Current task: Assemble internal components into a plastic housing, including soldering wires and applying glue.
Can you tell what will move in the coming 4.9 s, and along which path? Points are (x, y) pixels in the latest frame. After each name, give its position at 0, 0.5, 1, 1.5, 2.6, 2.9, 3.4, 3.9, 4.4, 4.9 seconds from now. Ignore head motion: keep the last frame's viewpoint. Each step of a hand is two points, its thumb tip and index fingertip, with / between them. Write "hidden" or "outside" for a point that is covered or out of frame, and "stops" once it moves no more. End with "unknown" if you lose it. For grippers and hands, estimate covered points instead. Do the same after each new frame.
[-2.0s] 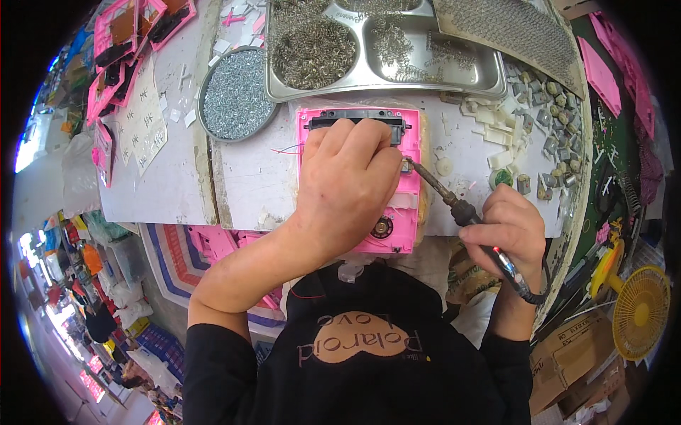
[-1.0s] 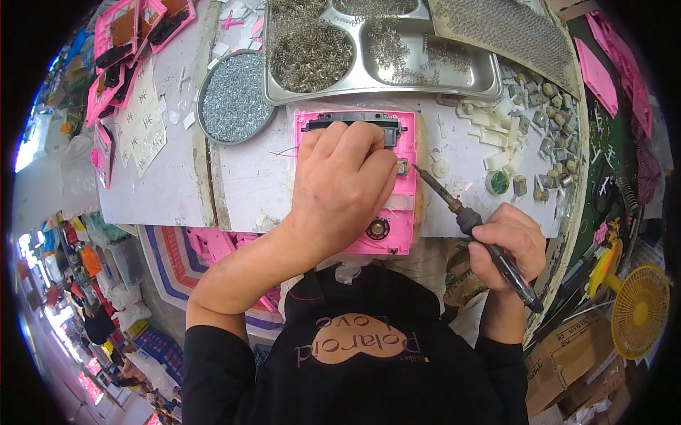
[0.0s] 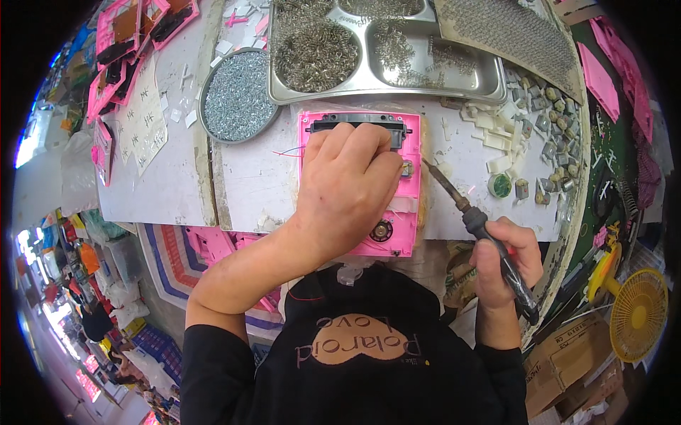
soldering iron: (480, 228) (467, 226) (484, 227) (486, 229) (473, 155) (397, 100) (384, 91) (479, 167) (445, 216) (432, 217)
thin red wire: (287, 154) (287, 154) (287, 154) (287, 154) (346, 134) (350, 141) (352, 137) (371, 159) (362, 151) (360, 152)
left hand: (391, 171)/(395, 163) (390, 172)/(395, 162) (390, 172)/(396, 162) (391, 172)/(394, 161) (349, 147)/(349, 139) (355, 148)/(354, 144) (354, 150)/(357, 146) (363, 166)/(351, 162) (353, 162)/(341, 158) (356, 158)/(341, 156)
right hand: (471, 243)/(486, 223) (461, 240)/(476, 222) (478, 244)/(493, 224) (478, 246)/(495, 228) (444, 201)/(472, 147) (376, 148)/(376, 75) (362, 140)/(363, 69) (443, 188)/(472, 159) (429, 225)/(450, 209) (420, 220)/(429, 218)

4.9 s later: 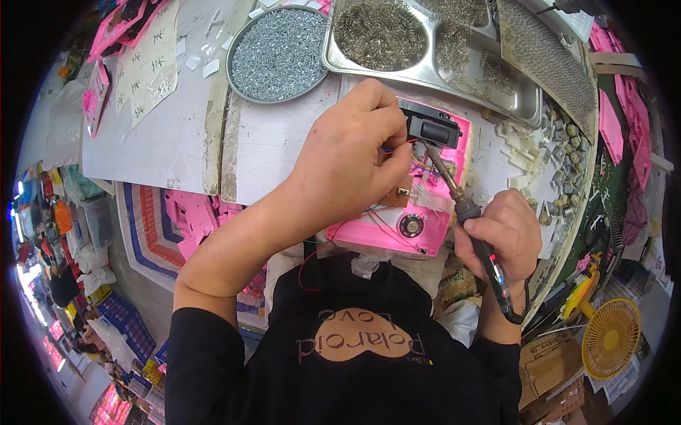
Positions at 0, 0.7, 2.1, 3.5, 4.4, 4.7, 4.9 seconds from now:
soldering iron: (471, 221) (475, 212) (501, 232) (510, 199) (494, 261) (485, 254) (481, 251)
left hand: (402, 148)/(389, 143) (404, 146)/(390, 143) (401, 143)/(392, 139) (416, 208)/(427, 200) (405, 205)/(406, 200) (404, 207)/(409, 199) (399, 207)/(410, 197)
right hand: (455, 222)/(474, 222) (463, 213)/(480, 206) (483, 241)/(510, 232) (470, 226)/(511, 196) (489, 274)/(496, 259) (480, 265)/(488, 251) (477, 260)/(484, 249)

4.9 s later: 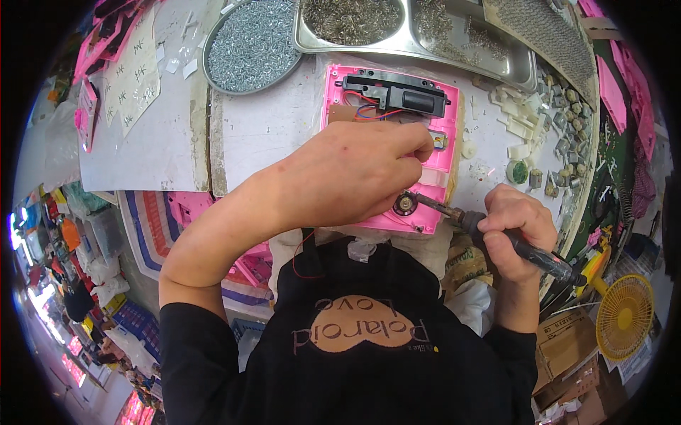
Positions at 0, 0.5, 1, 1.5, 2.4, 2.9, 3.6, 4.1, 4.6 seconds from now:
soldering iron: (482, 226) (482, 223) (497, 234) (486, 230) (620, 266) (620, 220) hidden hidden hidden
left hand: (391, 185)/(402, 174) (389, 188)/(402, 175) (394, 188)/(399, 176) (397, 193)/(402, 183) (382, 196)/(392, 184) (359, 199)/(399, 181) (391, 168)/(419, 140) (403, 160)/(429, 138) (410, 164)/(435, 141)
right hand: (479, 237)/(485, 225) (481, 233)/(487, 219) (494, 246)/(501, 229) (474, 239)/(485, 227) (626, 280)/(625, 280) (630, 229)/(626, 226) (439, 141)/(458, 145) (447, 144)/(457, 147) (470, 146)/(470, 142)

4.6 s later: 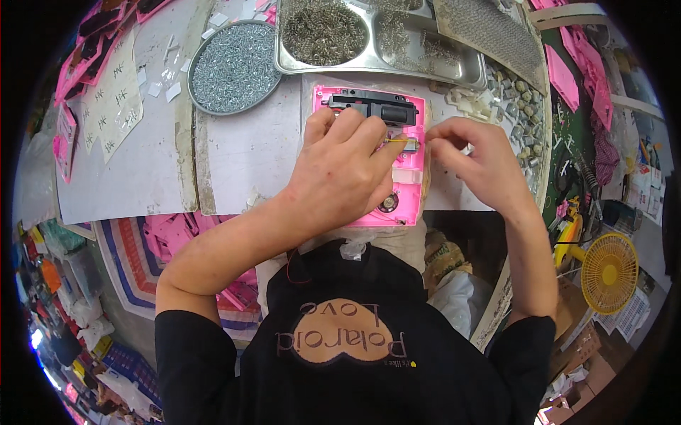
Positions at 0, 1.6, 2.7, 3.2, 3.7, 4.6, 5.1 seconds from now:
pink plastic back cover: (562, 78) (634, 135) (369, 157) stops
left hand: (381, 166)/(401, 142) (399, 126)/(414, 105) (344, 179)/(305, 110) (317, 184)/(310, 141) (232, 78)/(224, 85) (328, 118)/(303, 117) (235, 81)/(228, 79)
right hand: (432, 143)/(431, 140) (616, 135)/(617, 131) (412, 201)/(420, 154) (400, 204)/(405, 157) (296, 80)/(303, 75) (419, 100)/(418, 92) (346, 44)/(333, 36)

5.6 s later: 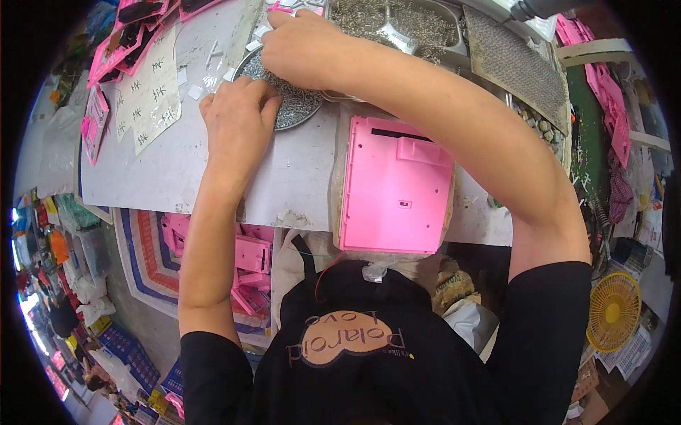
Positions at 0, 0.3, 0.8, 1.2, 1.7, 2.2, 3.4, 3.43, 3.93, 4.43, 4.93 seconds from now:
gray electric screwdriver: (545, 6) hidden hidden hidden hidden (538, 40) (563, 295) (559, 301) (517, 327) (554, 277) (560, 170)
left hand: (275, 97)/(267, 93) (271, 91)/(263, 91) (408, 234)/(422, 225) (408, 233)/(426, 219) (273, 97)/(267, 84) (265, 78)/(260, 72) (388, 227)/(391, 219) (383, 224)/(384, 216) (404, 228)/(389, 216) (400, 228)/(389, 216) (413, 224)/(403, 208)
right hand: (287, 64)/(288, 59) (281, 52)/(284, 48) (454, 155)/(460, 148) (432, 192)/(437, 182) (571, 85)/(563, 63) unknown

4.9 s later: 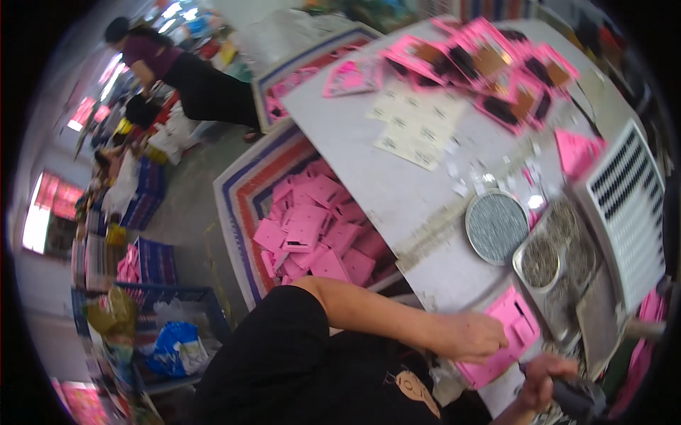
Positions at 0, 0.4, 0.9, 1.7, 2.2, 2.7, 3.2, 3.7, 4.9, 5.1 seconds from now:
gray electric screwdriver: (569, 395) (564, 422) (595, 379) (576, 379) (590, 327) (578, 310) (567, 330) (569, 359) (534, 375) (531, 378)
left hand: (483, 363)/(487, 350) (494, 372)/(501, 366) (481, 353)/(485, 349) (488, 342)/(498, 340) (497, 242)/(501, 230) (495, 233)/(488, 230) (491, 234)/(492, 232) (482, 317)/(492, 312) (459, 331)/(461, 327) (458, 338)/(464, 333)
right hand: (543, 383)/(554, 370) outside/(561, 406) (583, 358)/(590, 346) (555, 396)/(565, 368) (579, 318)/(582, 300) (545, 276)/(549, 283) (529, 299)/(537, 298) (558, 369)/(565, 338) (494, 372)/(507, 350) (503, 391)/(517, 361)

